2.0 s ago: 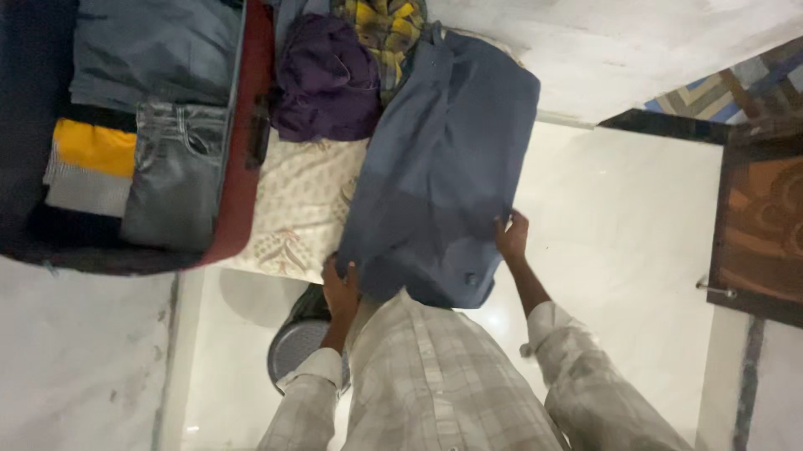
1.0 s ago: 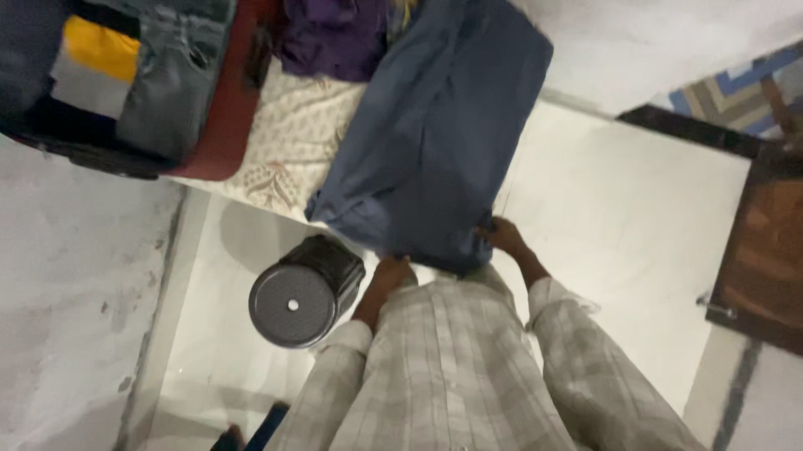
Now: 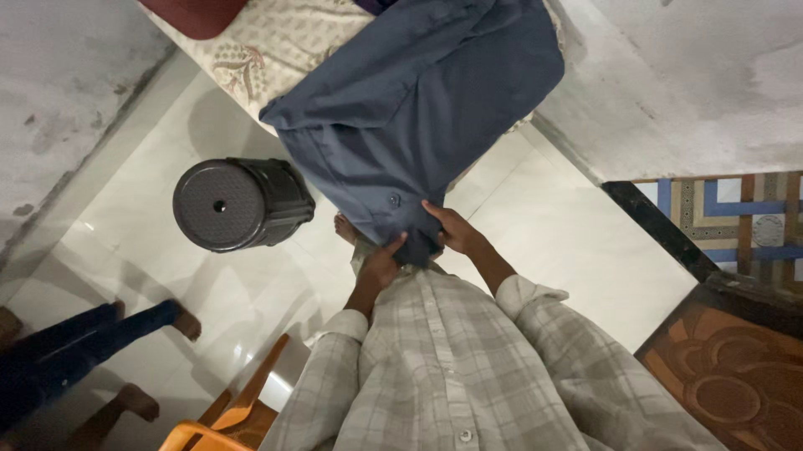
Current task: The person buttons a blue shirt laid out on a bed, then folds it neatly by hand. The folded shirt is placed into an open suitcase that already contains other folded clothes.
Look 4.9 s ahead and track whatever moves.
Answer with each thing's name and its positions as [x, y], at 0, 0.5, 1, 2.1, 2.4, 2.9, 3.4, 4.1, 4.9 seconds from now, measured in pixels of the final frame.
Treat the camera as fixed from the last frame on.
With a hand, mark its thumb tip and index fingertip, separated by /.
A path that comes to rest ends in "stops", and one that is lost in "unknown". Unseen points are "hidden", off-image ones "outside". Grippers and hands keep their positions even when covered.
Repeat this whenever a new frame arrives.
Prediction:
blue button-up shirt: [414, 110] [424, 119] [424, 111] [420, 74] [405, 64] [410, 65] [396, 66] [389, 67] [388, 44]
left hand: [403, 241]/[404, 232] [411, 255]/[396, 271] [383, 228]/[384, 229] [335, 151]/[351, 158] [342, 152]/[353, 163] [318, 147]/[327, 153] [301, 176]/[310, 169] [266, 92]/[267, 77] [202, 45]/[195, 17]
right hand: [426, 198]/[419, 214] [481, 163]/[470, 169] [505, 115]/[497, 117] [375, 192]/[393, 186] [356, 198]/[389, 187] [356, 206]/[373, 204] [313, 149]/[338, 150] [333, 169]/[353, 160] [331, 184]/[347, 159]

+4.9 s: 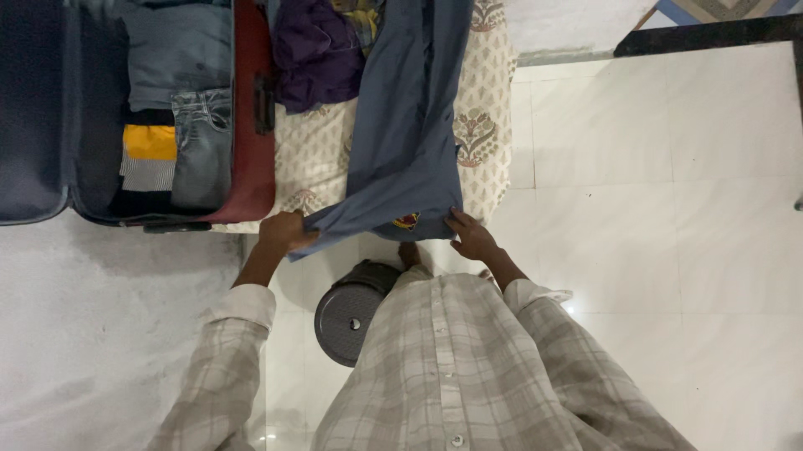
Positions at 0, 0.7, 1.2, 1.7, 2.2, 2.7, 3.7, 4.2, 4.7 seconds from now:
blue button-up shirt: [405, 123] [412, 131] [407, 143] [417, 138] [400, 144] [392, 145] [416, 154] stops
left hand: [314, 234]/[297, 224] [290, 208]/[286, 186] [301, 204]/[300, 211] [293, 234]/[288, 228] [266, 175]/[293, 174] [344, 130]/[347, 131] [401, 99]/[420, 98] [345, 207]/[346, 205] [365, 219]/[358, 214]
right hand: [451, 243]/[445, 216] [454, 243]/[449, 215] [456, 249]/[452, 221] [458, 256]/[458, 228] [441, 272]/[454, 243] [420, 274]/[439, 248] [430, 274]/[442, 279] [436, 268]/[453, 269] [439, 241]/[465, 239]

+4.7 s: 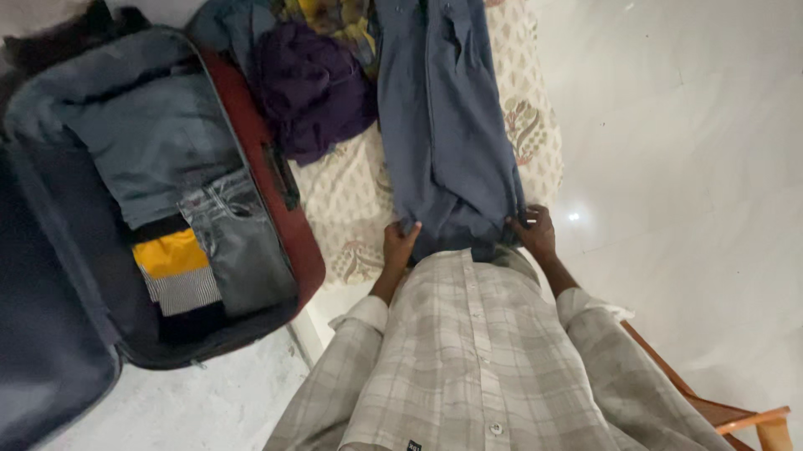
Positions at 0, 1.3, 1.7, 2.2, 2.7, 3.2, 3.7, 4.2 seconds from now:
blue button-up shirt: [449, 132] [486, 162] [500, 182] [507, 207] [493, 172] [473, 132] [468, 110] [473, 113]
left hand: [420, 223]/[403, 220] [449, 254]/[453, 248] [467, 295]/[456, 271] [451, 292]/[458, 282] [421, 215]/[437, 211] [399, 124]/[411, 123] [388, 110]/[405, 114] [438, 181]/[425, 181]
right hand: [506, 219]/[530, 208] [579, 215]/[564, 217] [597, 222]/[580, 224] [612, 236]/[605, 239] [592, 171]/[586, 175] [554, 92]/[545, 90] [544, 96]/[546, 101] [527, 160]/[543, 156]

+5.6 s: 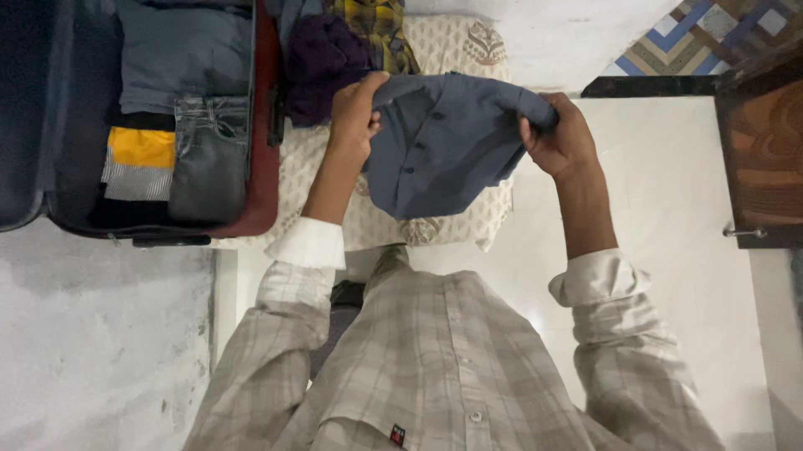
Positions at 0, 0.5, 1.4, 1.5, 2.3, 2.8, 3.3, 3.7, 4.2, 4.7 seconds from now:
blue button-up shirt: [445, 140] [462, 92] [437, 190] [433, 190] [422, 182] [417, 214] [385, 233] [291, 220] [203, 135] [189, 89]
left hand: [384, 82]/[381, 96] [395, 46]/[394, 57] [391, 246]/[383, 232] [409, 249]/[391, 223] [404, 203]/[394, 195] [395, 214]/[387, 202] [292, 269]/[296, 248] [148, 232]/[168, 209] [34, 113]/[72, 117] [107, 72]/[97, 74]
right hand: [550, 95]/[535, 101] [561, 59]/[554, 61] [479, 247]/[476, 249] [472, 241]/[470, 242] [472, 248]/[442, 251] [423, 227]/[401, 226] [431, 209]/[407, 207] [371, 172]/[347, 170] [267, 101]/[248, 99] [220, 54]/[206, 58]

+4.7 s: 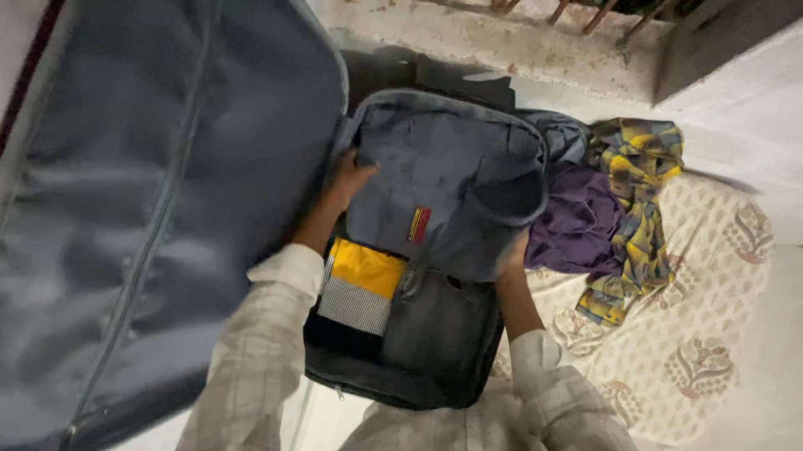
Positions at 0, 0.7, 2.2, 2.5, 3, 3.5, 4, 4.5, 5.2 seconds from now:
blue button-up shirt: [442, 190] [442, 171] [445, 184] stops
left hand: [380, 163]/[355, 147] [375, 146]/[357, 134] [428, 157]/[414, 116] [431, 151]/[420, 110] [425, 210]/[405, 170] [418, 230]/[399, 193] [437, 287]/[418, 253] [420, 299]/[400, 277] [422, 306]/[398, 287]
right hand: [526, 207]/[496, 191] [513, 211]/[486, 197] [481, 155]/[508, 129] [480, 157]/[506, 130] [464, 239]/[507, 212] [463, 272]/[505, 239] [464, 301]/[480, 266] [456, 295]/[464, 265] [455, 304]/[466, 265]

